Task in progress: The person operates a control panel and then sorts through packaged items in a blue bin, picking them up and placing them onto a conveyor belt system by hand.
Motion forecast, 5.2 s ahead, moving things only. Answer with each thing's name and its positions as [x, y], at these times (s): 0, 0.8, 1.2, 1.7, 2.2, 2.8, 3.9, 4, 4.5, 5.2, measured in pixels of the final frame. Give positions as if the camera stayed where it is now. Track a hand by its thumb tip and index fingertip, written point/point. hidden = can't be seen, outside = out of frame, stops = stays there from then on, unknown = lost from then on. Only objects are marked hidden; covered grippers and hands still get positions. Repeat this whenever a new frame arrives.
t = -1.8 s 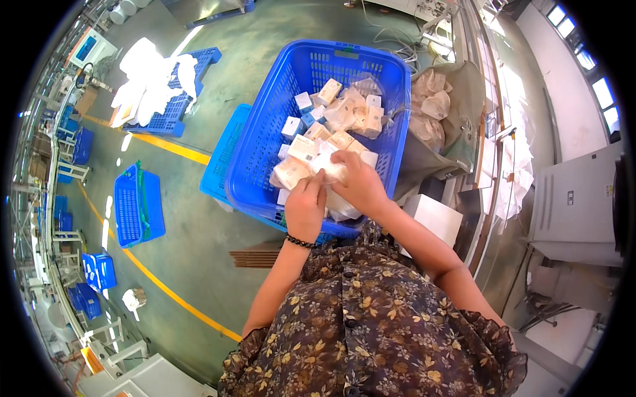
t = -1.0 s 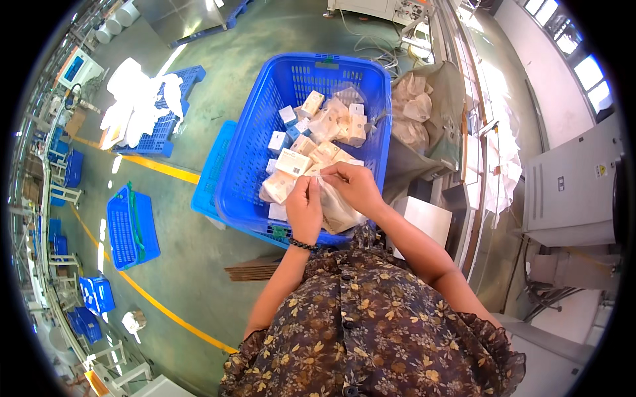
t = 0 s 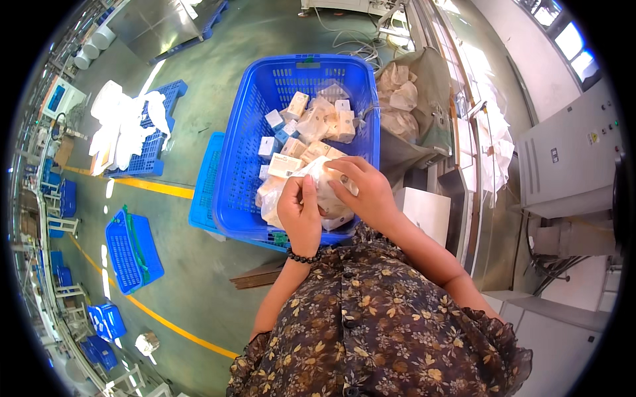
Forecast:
cream tissue pack: [328, 189] [331, 191] [327, 199] [327, 181] [502, 77] hidden hidden hidden hidden hidden
cream tissue pack: hidden hidden hidden hidden hidden hidden [337, 192] [338, 184] [313, 143] [513, 106]
clear plastic wrapper: hidden hidden hidden hidden [290, 208] [344, 171] hidden hidden hidden hidden
left hand: [307, 178]/[315, 190] [287, 185]/[305, 175] [293, 182]/[304, 180] [324, 181]/[300, 160] [264, 184]/[272, 186] [341, 168]/[331, 148] [280, 201]/[263, 195] [284, 200]/[283, 206] [297, 148]/[300, 145] [282, 161]/[290, 155]
right hand: [337, 182]/[334, 167] [324, 156]/[323, 156] [340, 179]/[331, 174] [336, 190]/[338, 165] [526, 111]/[524, 108] [358, 169]/[340, 141] [340, 189]/[336, 182] [342, 171]/[336, 168] [328, 168]/[343, 120] [513, 101]/[526, 93]

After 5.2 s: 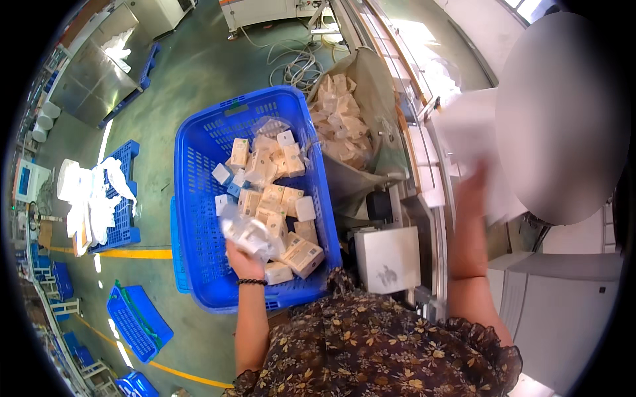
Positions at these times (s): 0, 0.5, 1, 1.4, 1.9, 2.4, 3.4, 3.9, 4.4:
cream tissue pack: [239, 233] [239, 233] [239, 230] [204, 268] [266, 302] [306, 317] [275, 340] [312, 270] [435, 94]
clear plastic wrapper: [250, 234] [334, 112] hidden hidden hidden hidden hidden hidden hidden
clear plastic wrapper: hidden hidden hidden hidden hidden hidden [283, 284] [259, 252] [265, 259]
left hand: [235, 234]/[241, 223] [358, 158]/[350, 143] [239, 236]/[235, 232] [230, 287]/[210, 256] [269, 268]/[258, 256] [278, 289]/[277, 278] [301, 273]/[309, 259] [262, 244]/[265, 245] [268, 277]/[270, 277]
right hand: [470, 127]/[487, 103] [454, 101]/[455, 81] [321, 224]/[310, 218] [263, 250]/[254, 227] [261, 272]/[263, 253] [291, 294]/[293, 276] [268, 240]/[278, 255] [317, 263]/[319, 235] [446, 98]/[434, 104]

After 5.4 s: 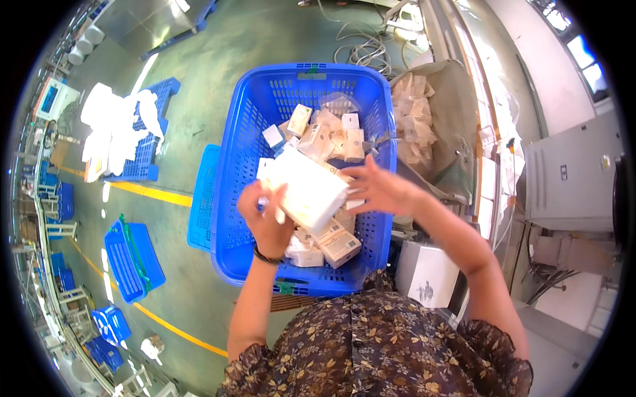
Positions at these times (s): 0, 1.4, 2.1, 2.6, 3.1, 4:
cream tissue pack: [306, 189] [351, 270] [345, 267] [255, 290] [435, 223] hidden
clear plastic wrapper: hidden hidden hidden [389, 298] [316, 232] [283, 150]
left hand: [290, 200]/[282, 186] [349, 258]/[350, 249] [341, 271]/[347, 262] [308, 273]/[317, 259] [298, 224]/[304, 221] [333, 220]/[326, 197]
right hand: [363, 160]/[343, 175] [362, 264]/[369, 250] [345, 303]/[351, 289] [410, 255]/[406, 253] [462, 240]/[472, 202] [402, 220]/[401, 195]

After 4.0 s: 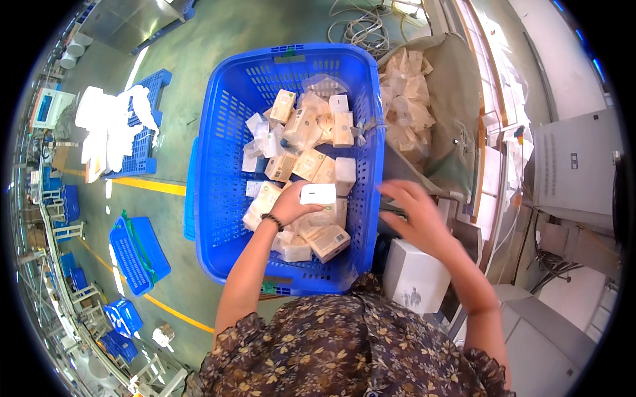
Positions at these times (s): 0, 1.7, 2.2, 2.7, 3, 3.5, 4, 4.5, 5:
cream tissue pack: [318, 198] [342, 282] [442, 166] [492, 114] [491, 103] [486, 82] [547, 80] [532, 75] [482, 103]
clear plastic wrapper: hidden hidden [283, 199] [287, 234] [284, 237] [286, 237] [289, 238] stops
left hand: [321, 212]/[313, 187] [318, 290]/[335, 294] [298, 221]/[285, 203] [304, 245]/[298, 232] [301, 253]/[296, 241] [302, 258]/[297, 248] [301, 260]/[298, 249] [303, 257]/[300, 247] [298, 264]/[295, 255]
right hand: [386, 220]/[385, 192] [344, 243]/[333, 228] [475, 199]/[468, 174] [506, 116]/[497, 125] [506, 108]/[497, 117] [504, 90]/[495, 91] [557, 95]/[549, 89] [548, 88]/[539, 88] [483, 104]/[475, 108]

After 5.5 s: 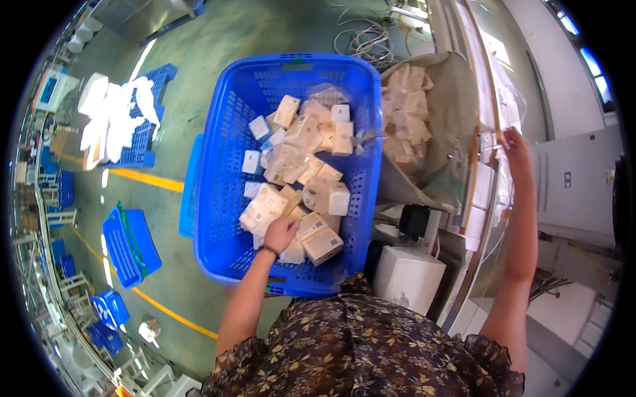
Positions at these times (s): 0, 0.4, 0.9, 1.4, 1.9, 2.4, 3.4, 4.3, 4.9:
cream tissue pack: [338, 199] [339, 196] [304, 218] [295, 293] [317, 308] [322, 342] [484, 275] hidden hidden
cream tissue pack: [342, 139] [342, 139] [342, 139] [342, 139] [342, 139] hidden hidden [340, 134] [309, 289]
left hand: [302, 221]/[299, 224] [352, 208]/[344, 186] [305, 242]/[282, 205] [284, 266]/[282, 252] [303, 270]/[314, 263] [326, 293]/[338, 307] [286, 251]/[286, 238] [348, 146]/[324, 133] [282, 273]/[299, 273]
right hand: [522, 142]/[513, 139] [392, 249]/[387, 240] [322, 202]/[318, 181] [292, 275]/[298, 255] [311, 301]/[312, 292] [298, 311]/[306, 310] [484, 296]/[482, 278] [484, 292]/[483, 289] [318, 269]/[312, 243]

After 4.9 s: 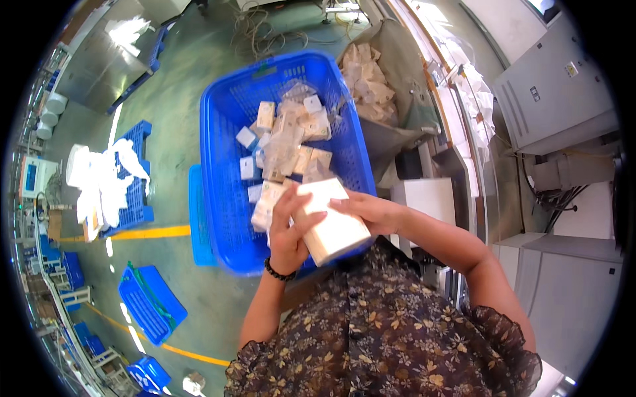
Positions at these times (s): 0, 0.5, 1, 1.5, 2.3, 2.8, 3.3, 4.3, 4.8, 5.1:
cream tissue pack: [331, 220] [331, 256] [347, 243] [377, 269] [420, 240] [478, 230] [475, 213] hidden hidden hidden
cream tissue pack: [335, 216] [335, 216] [335, 216] [335, 216] [335, 216] [335, 216] [322, 193] [344, 224] [329, 268] [291, 206]
clear plastic wrapper: hidden hidden hidden hidden [381, 208] [313, 205] hidden hidden hidden hidden
left hand: [301, 216]/[316, 203] [330, 249]/[318, 236] [332, 233]/[331, 225] [359, 230]/[380, 224] [377, 206]/[374, 200] [308, 207]/[309, 195] [316, 213]/[311, 193] [308, 224]/[298, 202] [255, 216]/[311, 191] [253, 215]/[274, 189]
right hand: [332, 194]/[320, 186] [336, 248]/[343, 223] [357, 236]/[358, 212] [385, 271]/[395, 255] [441, 251]/[442, 231] [475, 241]/[461, 240] [489, 230]/[484, 224] [373, 212]/[387, 168] [367, 157]/[326, 141] [316, 169]/[308, 158]

